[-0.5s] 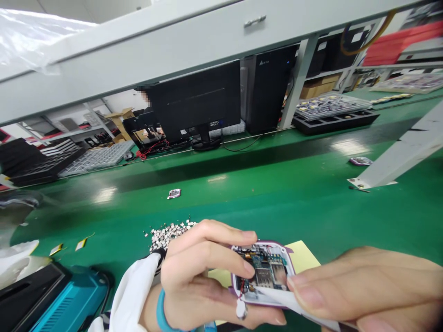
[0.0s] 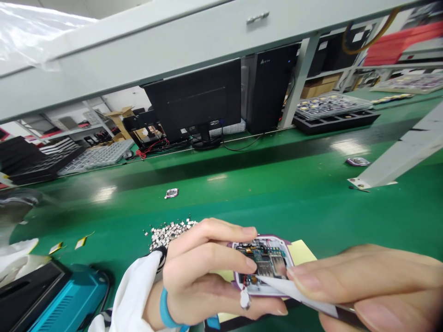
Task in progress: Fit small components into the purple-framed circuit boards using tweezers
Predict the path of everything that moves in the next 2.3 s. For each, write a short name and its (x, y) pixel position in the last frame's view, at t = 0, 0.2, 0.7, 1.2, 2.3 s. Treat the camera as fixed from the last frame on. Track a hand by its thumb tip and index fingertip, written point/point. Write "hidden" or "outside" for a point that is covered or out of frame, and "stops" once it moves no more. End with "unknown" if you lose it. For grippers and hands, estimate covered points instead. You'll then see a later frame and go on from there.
metal tweezers with white tips: hidden hidden (397, 219) (380, 224) (365, 308)
purple-framed circuit board: (263, 266) (260, 258) (224, 187) (215, 189) (215, 189)
left hand: (293, 313)/(250, 268) (285, 295)/(253, 261) (226, 192)/(223, 186) (266, 278)/(274, 242) (274, 296)/(259, 245)

